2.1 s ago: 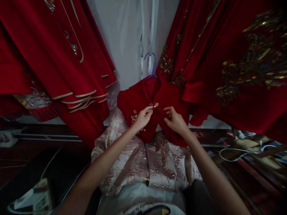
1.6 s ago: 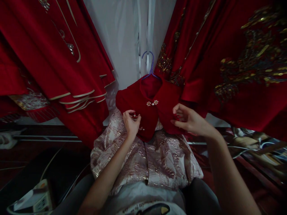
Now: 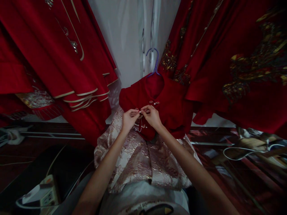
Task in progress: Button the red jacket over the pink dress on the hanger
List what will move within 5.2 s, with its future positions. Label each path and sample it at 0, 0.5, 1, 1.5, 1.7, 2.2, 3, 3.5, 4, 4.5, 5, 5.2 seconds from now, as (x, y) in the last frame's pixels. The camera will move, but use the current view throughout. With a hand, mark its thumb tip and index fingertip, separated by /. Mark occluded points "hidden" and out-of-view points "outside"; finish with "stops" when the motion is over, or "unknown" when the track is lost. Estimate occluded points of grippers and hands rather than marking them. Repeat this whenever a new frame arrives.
small red jacket with jeweled clasps: (156, 108) (156, 110) (157, 110) (156, 109) (156, 109) (157, 110) (157, 110) (158, 110) (160, 111) (162, 112) (159, 111) (158, 111)
left hand: (140, 113)/(139, 112) (143, 129)/(147, 125) (145, 130)/(146, 128) (146, 130)/(145, 127) (145, 130)/(146, 128) (144, 132)/(144, 129) (145, 128)/(144, 127) (139, 113)/(140, 112) (153, 107)/(153, 102) (156, 106)/(156, 104) (152, 101)/(152, 101) (143, 98)/(144, 90)
right hand: (143, 111)/(142, 110) (156, 121)/(154, 120) (150, 130)/(152, 128) (148, 127)/(149, 126) (148, 127)/(148, 127) (151, 126)/(150, 125) (149, 132)/(149, 130) (156, 133)/(155, 130) (165, 141)/(161, 139) (168, 139)/(165, 137) (165, 110)/(165, 109) (154, 95)/(153, 91)

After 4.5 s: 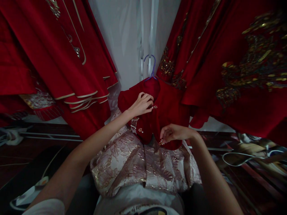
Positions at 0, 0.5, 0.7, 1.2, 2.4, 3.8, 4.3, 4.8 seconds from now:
small red jacket with jeweled clasps: (154, 114) (153, 114) (152, 114) (151, 97) (150, 124) (152, 121) stops
pink brocade dress: (146, 163) (146, 163) (146, 163) (146, 163) (145, 155) stops
left hand: (153, 109)/(153, 107) (149, 104)/(150, 104) (140, 101)/(141, 94) (118, 94)/(118, 89) (117, 124)/(116, 124) (148, 112)/(147, 113) (150, 118)/(149, 119) (146, 115)/(147, 115)
right hand: (164, 141)/(161, 139) (161, 113)/(161, 112) (150, 98)/(150, 94) (174, 91)/(179, 83) (176, 131)/(170, 128) (170, 145)/(164, 140) (187, 103)/(191, 105) unknown

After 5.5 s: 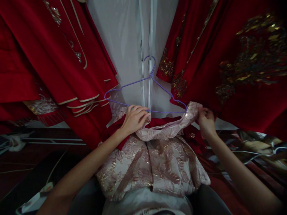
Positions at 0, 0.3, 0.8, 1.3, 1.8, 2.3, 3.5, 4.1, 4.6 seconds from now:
small red jacket with jeweled clasps: (156, 122) (156, 122) (156, 122) (156, 122) (156, 122) (156, 122) hidden (122, 115) (141, 110)
left hand: (148, 116)/(149, 117) (149, 115)/(149, 117) (154, 112)/(155, 114) (115, 100)/(116, 103) (112, 103)/(114, 105) (110, 103)/(113, 105) unknown
right hand: (199, 108)/(202, 110) (197, 108)/(199, 110) (180, 92)/(178, 91) (176, 90)/(177, 95) (176, 90)/(177, 95) (176, 90)/(177, 94) (173, 90)/(174, 91) (173, 90)/(176, 93) unknown

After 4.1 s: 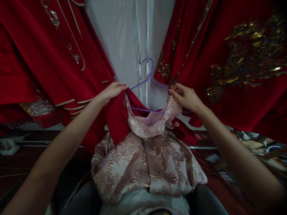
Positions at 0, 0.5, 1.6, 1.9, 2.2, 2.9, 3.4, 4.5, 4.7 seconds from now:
small red jacket with jeweled clasps: (118, 116) (138, 111) (149, 107) (152, 111) (152, 114) (152, 118) (151, 119) (152, 115) (152, 115)
pink brocade dress: (147, 156) (146, 165) stops
left hand: (129, 87)/(127, 90) (134, 97)/(133, 100) (136, 101)/(135, 101) (136, 102)/(134, 100) (150, 113)/(150, 110) (149, 116)/(146, 114) (149, 116)/(150, 115) (152, 114)/(156, 112) (149, 111)/(155, 113)

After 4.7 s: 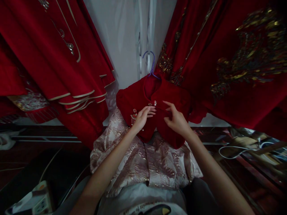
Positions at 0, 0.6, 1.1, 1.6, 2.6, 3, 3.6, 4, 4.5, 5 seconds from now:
left hand: (150, 107)/(155, 109) (137, 111)/(140, 117) (131, 111)/(136, 113) (136, 113)/(137, 112) (139, 130)/(143, 123) (141, 130)/(142, 126) (143, 132)/(141, 128) (143, 130)/(142, 128) (141, 131)/(139, 128) (143, 130)/(141, 130)
right hand: (167, 117)/(165, 101) (160, 121)/(156, 120) (143, 111)/(141, 109) (141, 111)/(138, 109) (153, 122)/(150, 118) (148, 128)/(147, 125) (144, 128)/(142, 125) (144, 128)/(142, 125) (145, 126)/(144, 122) (145, 130)/(144, 126)

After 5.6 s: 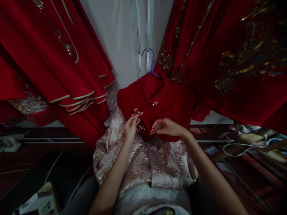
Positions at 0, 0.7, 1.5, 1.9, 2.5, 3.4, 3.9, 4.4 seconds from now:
small red jacket with jeweled clasps: (155, 110) (155, 110) (157, 111) (157, 110) (155, 114) (150, 103) (151, 110) (151, 110)
pink brocade dress: (148, 161) (148, 161) (148, 161) (148, 161) (148, 161) (148, 161) (150, 150) (150, 152)
left hand: (137, 117)/(138, 116) (147, 109)/(147, 110) (155, 104)/(154, 102) (155, 104)/(154, 102) (135, 98)/(140, 85) (117, 101)/(115, 101) (124, 94)/(127, 92) (118, 105)/(118, 110)
right hand: (155, 132)/(152, 130) (160, 136)/(157, 134) (167, 132)/(161, 128) (166, 129)/(160, 126) (150, 96)/(157, 93) (187, 83)/(184, 93) (184, 87)/(182, 87) unknown

